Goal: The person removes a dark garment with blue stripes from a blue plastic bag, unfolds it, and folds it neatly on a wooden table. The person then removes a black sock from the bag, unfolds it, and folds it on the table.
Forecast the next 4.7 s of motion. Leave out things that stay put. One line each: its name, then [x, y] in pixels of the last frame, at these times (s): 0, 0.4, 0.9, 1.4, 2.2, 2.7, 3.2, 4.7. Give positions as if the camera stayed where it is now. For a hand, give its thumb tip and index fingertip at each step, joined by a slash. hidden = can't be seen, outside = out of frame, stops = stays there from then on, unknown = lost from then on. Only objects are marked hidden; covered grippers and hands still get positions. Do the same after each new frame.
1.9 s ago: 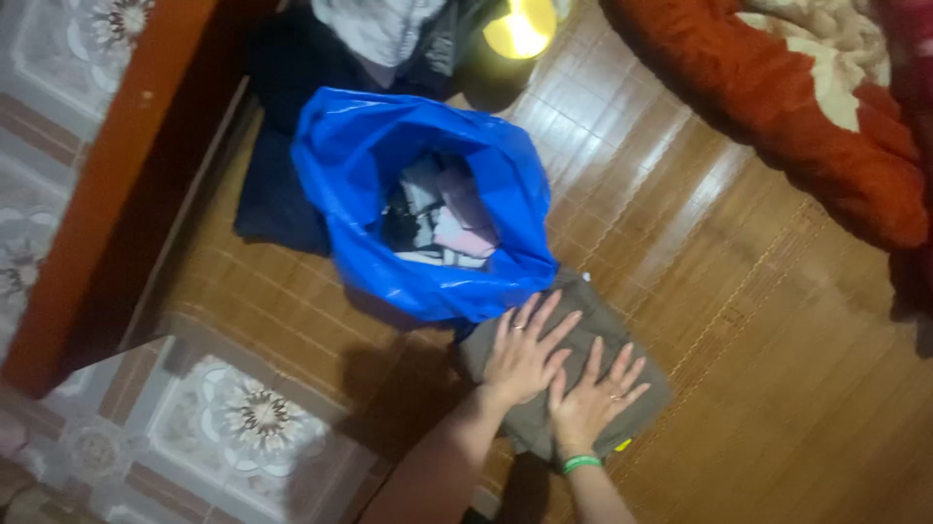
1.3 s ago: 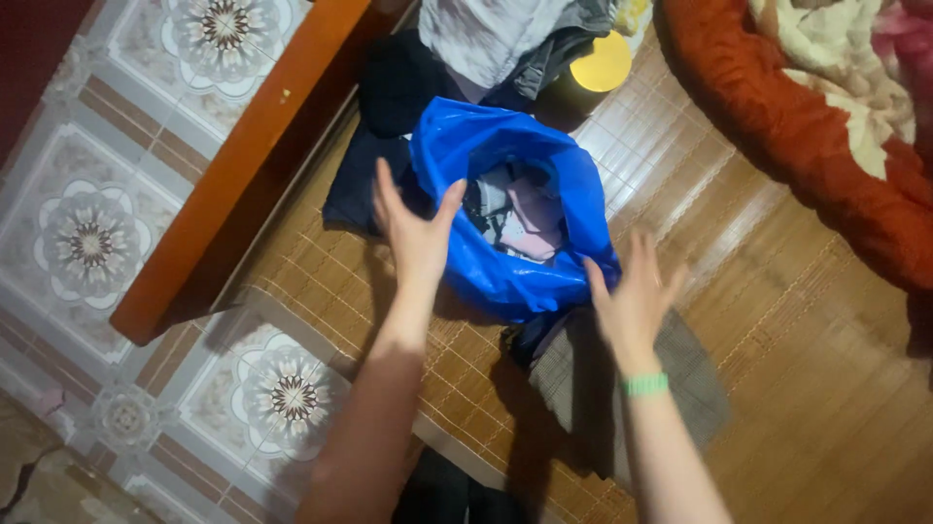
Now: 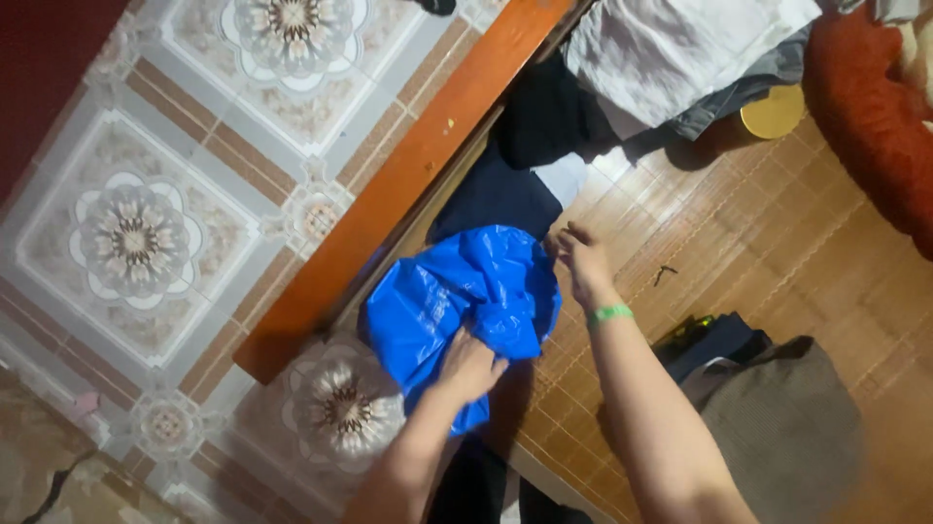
blue plastic bag: [461, 313] [471, 360] stops
dark navy pants with blue stripes: [499, 196] [527, 195] [602, 318] [673, 501] outside outside outside outside
left hand: [503, 362]/[506, 332] [471, 337]/[482, 330] [514, 278]/[565, 249] [590, 366]/[605, 330] outside outside outside outside
right hand: [565, 234]/[566, 223] [558, 203]/[560, 218] [561, 427]/[564, 403] outside/[734, 483] outside outside outside outside

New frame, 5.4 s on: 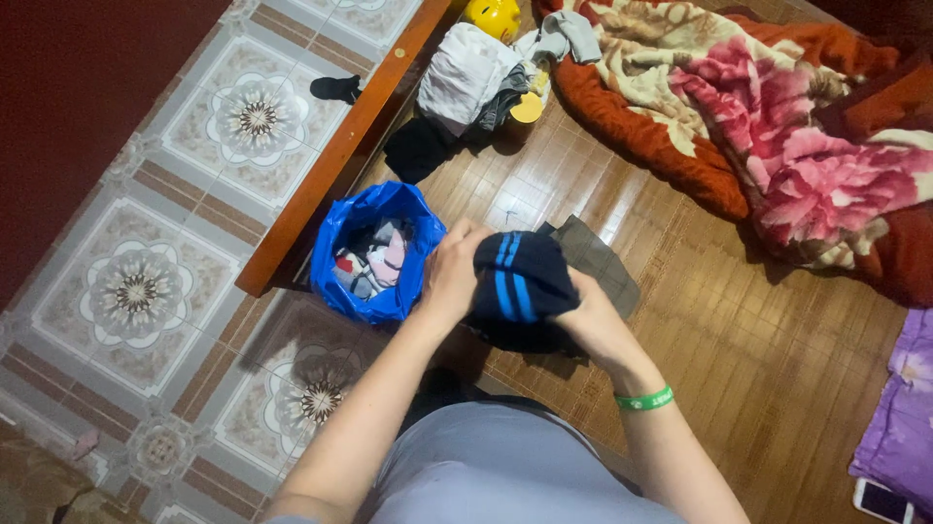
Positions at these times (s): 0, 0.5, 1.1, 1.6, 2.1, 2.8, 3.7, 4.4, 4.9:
dark navy pants with blue stripes: [520, 287] [519, 290] [511, 298] [523, 307] [522, 306] [518, 303] [517, 307] [523, 301] [516, 298]
left hand: [486, 263]/[497, 235] [493, 265]/[505, 244] [484, 279]/[495, 258] [486, 295]/[501, 271] [496, 296]/[502, 276] [498, 269]/[494, 272] [492, 307]/[503, 279] [511, 306]/[507, 271] [512, 286]/[508, 273]
right hand: [538, 321]/[530, 294] [520, 306]/[521, 283] [514, 320]/[510, 295] [530, 314]/[532, 298] [531, 327]/[540, 275] [543, 349]/[530, 272] [542, 326]/[531, 301] [522, 330]/[537, 266] [544, 276]/[569, 264]

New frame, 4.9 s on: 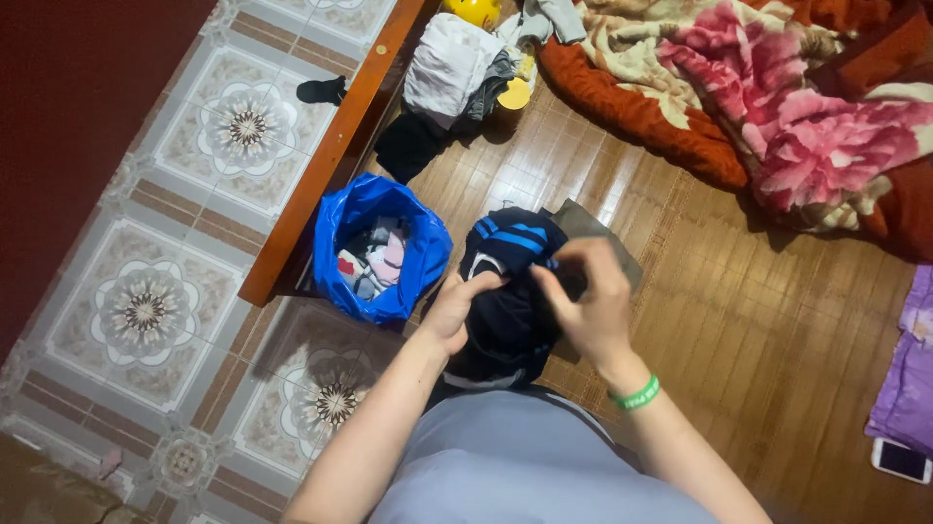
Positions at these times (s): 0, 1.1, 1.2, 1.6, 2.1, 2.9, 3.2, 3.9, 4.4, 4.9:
dark navy pants with blue stripes: [504, 291] [483, 280] [484, 274] [492, 281] [515, 280] [541, 274] [546, 285] [515, 292] [534, 286] [517, 296]
left hand: [500, 280]/[496, 267] [419, 228]/[442, 225] [452, 231]/[471, 218] [336, 189]/[369, 208] [480, 230]/[479, 211] [456, 281]/[465, 233] [469, 273]/[468, 260] [468, 264]/[484, 242] [494, 296]/[507, 246] [501, 294]/[501, 258]
right hand: [530, 268]/[554, 253] [542, 303]/[547, 249] [506, 318]/[525, 253] [616, 285]/[620, 297] [506, 330]/[526, 250] [591, 254]/[584, 254] [627, 245]/[627, 273] [540, 313]/[521, 269] [593, 286]/[573, 248] [549, 304]/[542, 263]

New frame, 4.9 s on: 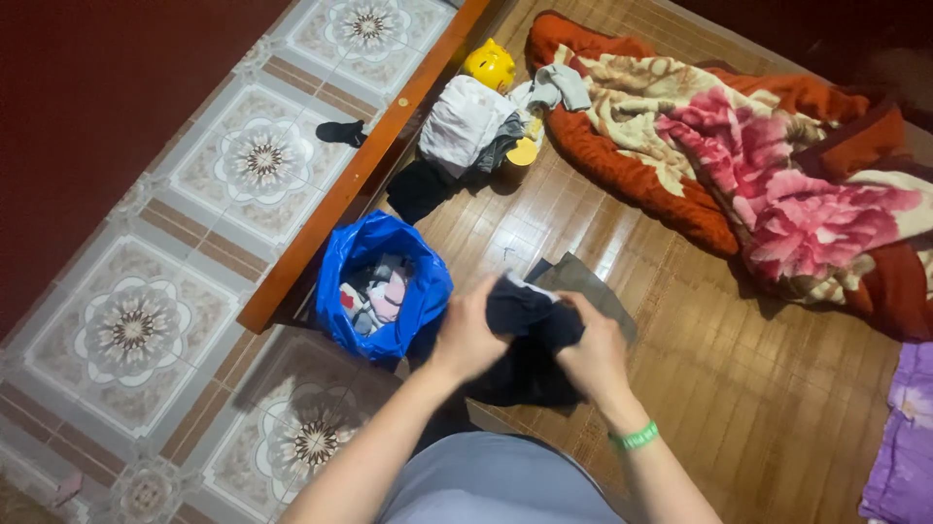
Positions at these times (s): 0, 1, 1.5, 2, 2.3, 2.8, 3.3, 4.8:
dark navy pants with blue stripes: [525, 327] [504, 353] [532, 333] [523, 325] [516, 311] [531, 317] [517, 339] [530, 337]
left hand: [511, 324]/[513, 289] [474, 286]/[487, 278] [504, 335]/[510, 316] [504, 312]/[505, 299] [485, 285]/[491, 265] [508, 321]/[514, 301] [500, 272]/[494, 273] [493, 325]/[506, 292]
right hand: [555, 339]/[550, 299] [497, 380]/[496, 349] [551, 333]/[546, 315] [526, 339]/[535, 300] [524, 330]/[521, 307] [540, 345]/[547, 327] [511, 371]/[515, 336] [517, 360]/[532, 342]

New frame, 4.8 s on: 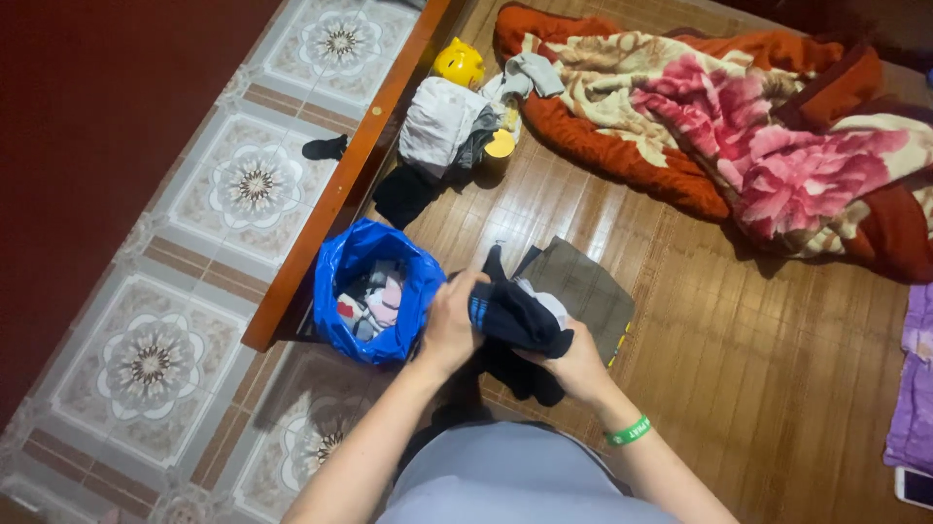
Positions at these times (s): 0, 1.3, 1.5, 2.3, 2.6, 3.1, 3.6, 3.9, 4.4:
dark navy pants with blue stripes: [518, 327] [504, 312] [506, 307] [518, 299] [505, 304] [491, 288] [464, 293] [480, 304] [502, 313]
left hand: [481, 320]/[489, 286] [490, 286]/[478, 289] [493, 310]/[485, 298] [503, 325]/[501, 302] [500, 299]/[490, 271] [450, 245]/[415, 252] [326, 235]/[335, 228] [428, 232]/[482, 250] [525, 303]/[507, 313]
right hand: [507, 352]/[521, 332] [494, 366]/[502, 303] [513, 340]/[525, 326] [523, 319]/[524, 268] [534, 264]/[556, 238] [654, 244]/[659, 250] [725, 298]/[723, 319] [514, 340]/[516, 261] [507, 331]/[526, 235]

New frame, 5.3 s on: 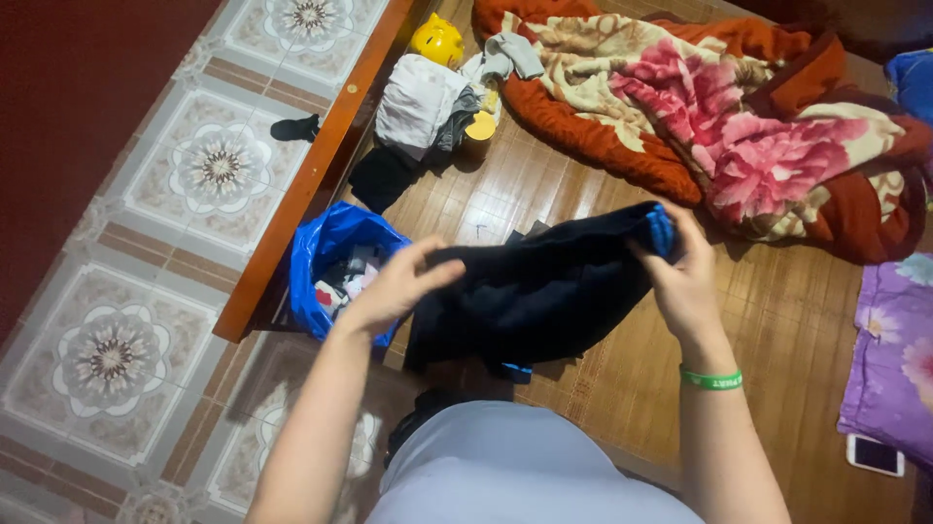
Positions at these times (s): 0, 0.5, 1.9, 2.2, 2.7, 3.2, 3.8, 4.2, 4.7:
dark navy pants with blue stripes: [528, 294] [482, 289] [461, 152] [453, 160] [417, 164] [410, 181] [472, 255] [636, 318] [813, 254]
left hand: [468, 267]/[459, 266] [423, 242]/[409, 177] [416, 76]/[402, 64] [426, 113]/[414, 52] [341, 124]/[337, 56] [349, 140]/[330, 79] [429, 201]/[439, 148] [639, 259]/[640, 208] [915, 162]/outside
right hand: [626, 251]/[644, 202] [574, 292]/[597, 269] [572, 83]/[580, 64] [564, 143]/[535, 81] [505, 250]/[490, 232] [499, 262]/[472, 249] [555, 316]/[502, 317] [704, 414]/[695, 392] [846, 302]/[835, 290]

